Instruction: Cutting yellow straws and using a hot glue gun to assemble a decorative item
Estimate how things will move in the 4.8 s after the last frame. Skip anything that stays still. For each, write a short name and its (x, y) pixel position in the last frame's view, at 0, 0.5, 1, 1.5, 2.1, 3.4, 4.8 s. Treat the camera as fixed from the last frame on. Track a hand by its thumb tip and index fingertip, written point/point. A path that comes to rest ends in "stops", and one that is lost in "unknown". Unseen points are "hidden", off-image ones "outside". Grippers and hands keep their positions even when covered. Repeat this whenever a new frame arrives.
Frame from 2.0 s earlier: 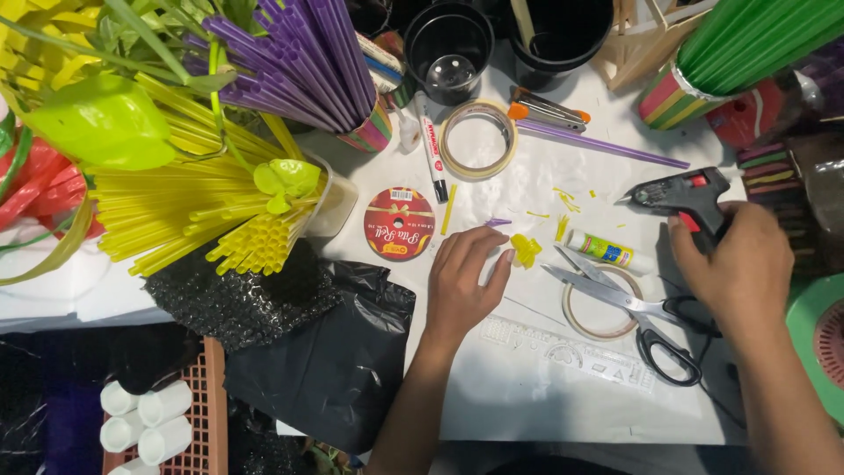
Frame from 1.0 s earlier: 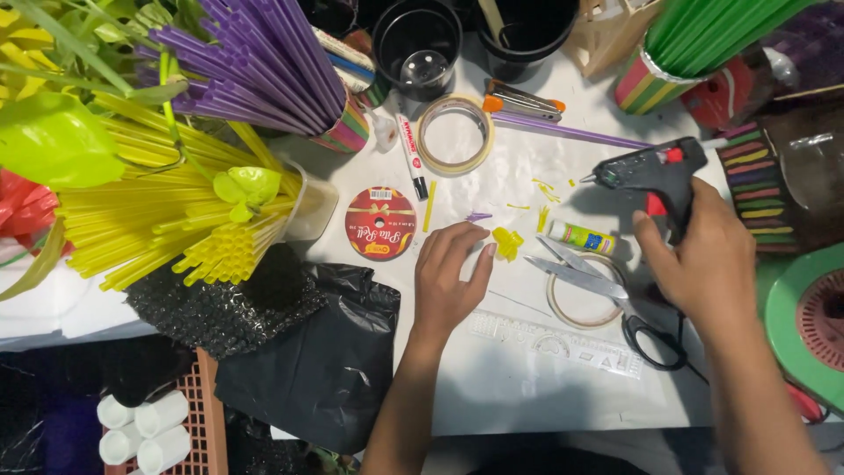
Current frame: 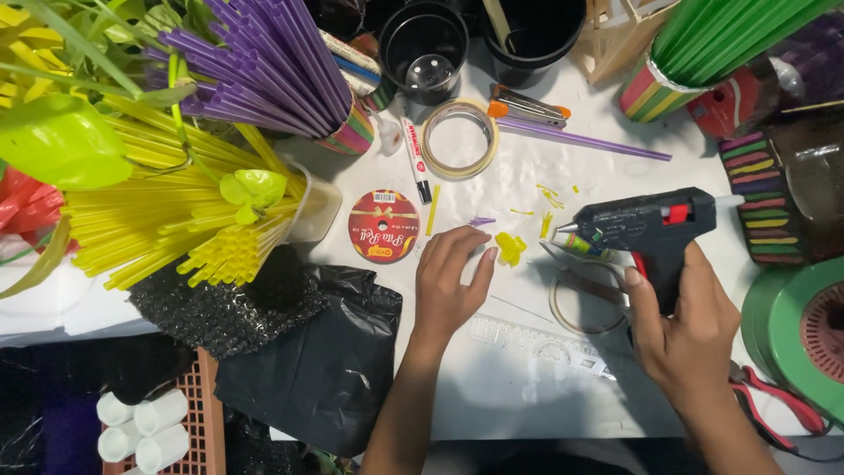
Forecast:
black hot glue gun: (653, 231) (641, 264) (649, 256) (652, 263) (648, 285) (673, 268) (668, 191)
right hand: (640, 272)/(663, 242) (609, 298)/(667, 277) (637, 296)/(659, 265) (628, 302)/(658, 281) (613, 320)/(672, 283) (652, 312)/(668, 287) (638, 217)/(633, 195)

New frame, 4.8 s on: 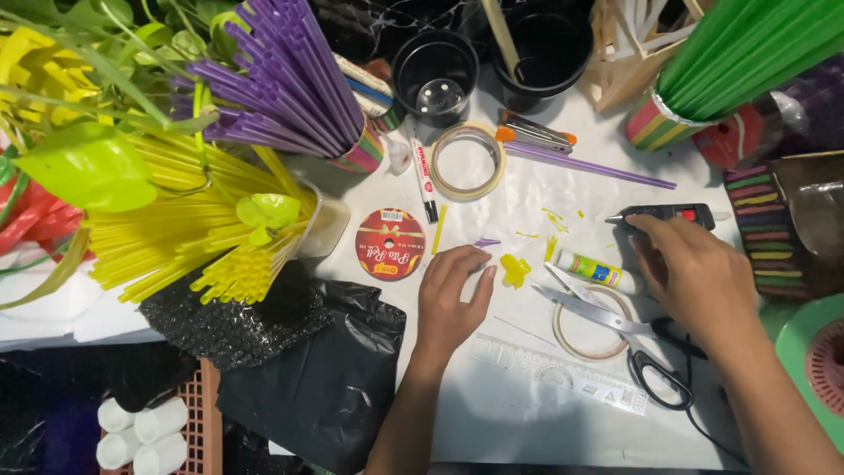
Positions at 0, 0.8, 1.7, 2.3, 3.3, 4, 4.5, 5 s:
left hand: (489, 267)/(487, 258) (491, 269)/(488, 259) (491, 267)/(490, 258) (489, 268)/(488, 259) (504, 276)/(506, 265) (512, 271)/(513, 259) (501, 268)/(500, 263) (508, 277)/(504, 273)
right hand: (640, 243)/(636, 221) (637, 257)/(628, 215) (675, 256)/(675, 229) (679, 272)/(690, 250) (569, 270)/(565, 258) (577, 287)/(574, 269) (534, 288)/(530, 268) (548, 295)/(538, 278)

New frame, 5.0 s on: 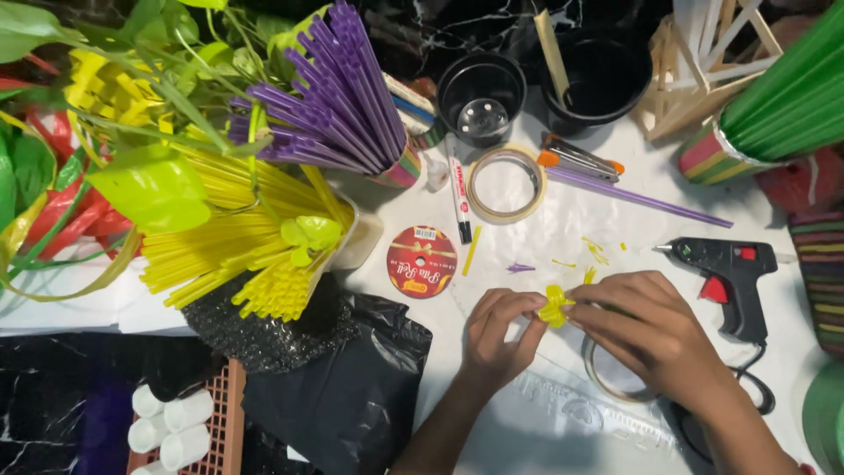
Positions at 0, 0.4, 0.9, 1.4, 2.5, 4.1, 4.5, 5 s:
long yellow straw: hidden hidden hidden hidden hidden (576, 399) (597, 376) (555, 323)
left hand: (541, 307)/(537, 303) (523, 299)/(531, 287) (509, 289)/(516, 279) (475, 281)/(478, 274) (389, 265)/(362, 249) (438, 353)/(424, 353) (484, 403)/(474, 375) (572, 314)/(590, 310)
right hand: (584, 330)/(573, 311) (649, 330)/(645, 307) (662, 338)/(657, 325) (534, 276)/(533, 262) (603, 435)/(593, 430) (696, 460)/(643, 395) (661, 347)/(684, 316) (639, 295)/(640, 260)

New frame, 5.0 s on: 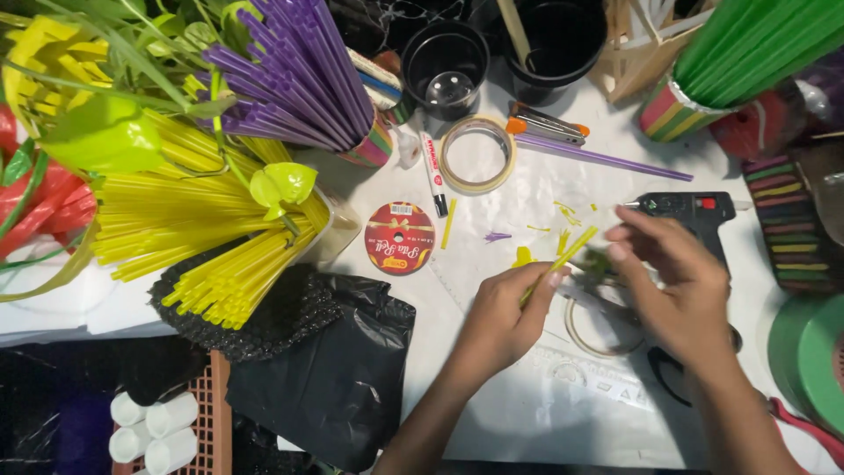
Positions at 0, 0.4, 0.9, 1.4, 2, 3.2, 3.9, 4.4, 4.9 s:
long yellow straw: (533, 288) (496, 298) (536, 285) (463, 262) (396, 305) (382, 321) (378, 284) (431, 292) (431, 292)
short yellow straw piece: (447, 224) (447, 224) (447, 224) (447, 224) (447, 224) (447, 224) (467, 249) (546, 287) (544, 290)
black-handled scissors: (630, 314) (630, 314) (630, 314) (630, 314) (582, 302) (654, 334) stops
left hand: (549, 276)/(566, 273) (523, 281)/(538, 276) (544, 304)/(552, 314) (481, 273)/(490, 272) (415, 251)/(429, 253) (407, 241)/(404, 227) (408, 242)/(394, 222) (531, 297)/(528, 278) (537, 292)/(541, 282)
right hand: (610, 253)/(610, 219) (578, 284)/(578, 252) (562, 291)/(557, 293) (589, 274)/(582, 270) (592, 304)/(587, 287) (494, 320)/(492, 303) (457, 274)/(466, 222) (534, 324)/(553, 276) (571, 296)/(575, 281)

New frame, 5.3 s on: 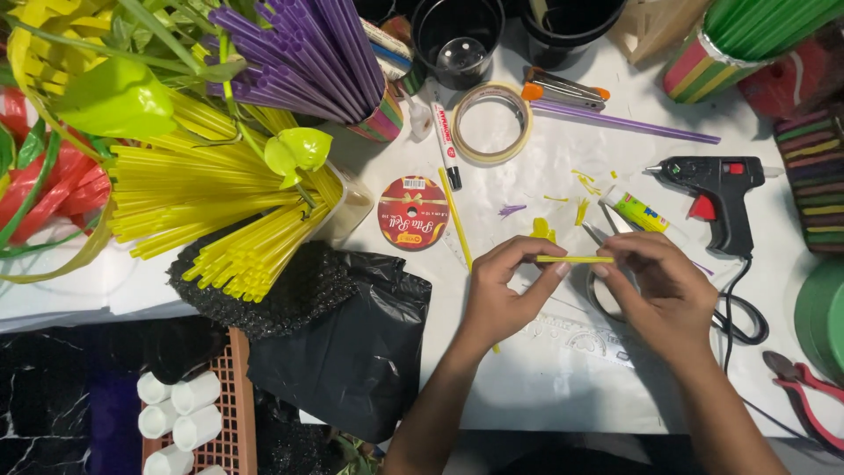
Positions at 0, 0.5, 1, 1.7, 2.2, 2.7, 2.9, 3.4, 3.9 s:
long yellow straw: (468, 259) (468, 259) (467, 262) (469, 271) (491, 279) (524, 283) (500, 273) (501, 211) (457, 198)
short yellow straw piece: (575, 259) (561, 259) (534, 162) (528, 160) (559, 200) (586, 246) (611, 255) (638, 284) (611, 307)
left hand: (563, 263)/(561, 257) (558, 260)/(559, 255) (467, 219)/(456, 210) (466, 232)/(458, 219) (498, 249)/(502, 223) (553, 262)/(567, 257) (521, 256)/(531, 230) (539, 190)/(554, 168) (505, 198)/(504, 172)
right hand: (600, 268)/(611, 243) (581, 263)/(581, 250) (556, 166)/(548, 161) (550, 158)/(543, 152) (555, 215)/(553, 188) (583, 255)/(595, 234) (609, 264)/(630, 218) (641, 293)/(658, 291) (615, 315)/(619, 307)

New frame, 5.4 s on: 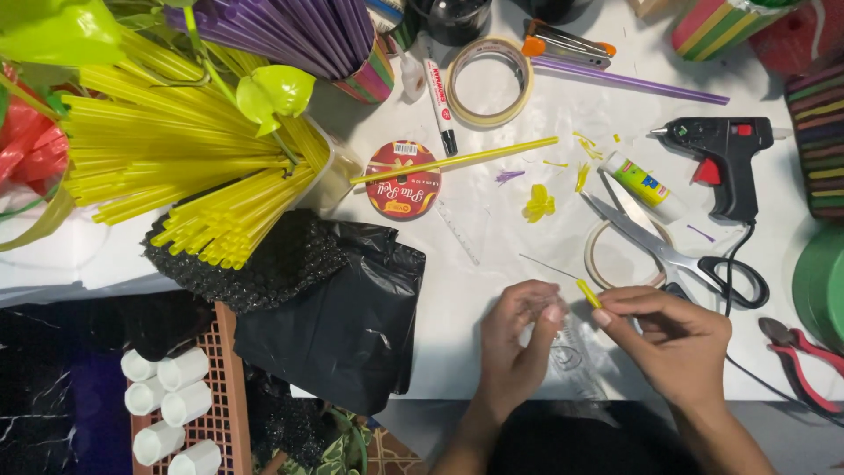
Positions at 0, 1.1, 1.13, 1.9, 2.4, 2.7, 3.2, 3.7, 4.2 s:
short yellow straw piece: (589, 294) (531, 300) (530, 303) (553, 297) (559, 299) stops
clear plastic ruler: (571, 354) (617, 325) (618, 326) (637, 309) (645, 310) (646, 312) (643, 311) (633, 312) (634, 314)
left hand: (555, 309)/(555, 290) (525, 310)/(520, 307) (524, 313)/(519, 310) (535, 298)/(542, 298) (541, 309)/(549, 297) (541, 310)/(549, 296) (538, 309)/(546, 297) (532, 310)/(536, 298) (530, 309)/(535, 297)
right hand: (598, 317)/(607, 311) (554, 311)/(547, 297) (551, 313)/(545, 301) (579, 308)/(569, 299) (587, 312)/(577, 300) (586, 313)/(576, 301) (581, 320)/(577, 299) (592, 320)/(588, 298) (596, 317)/(588, 303)

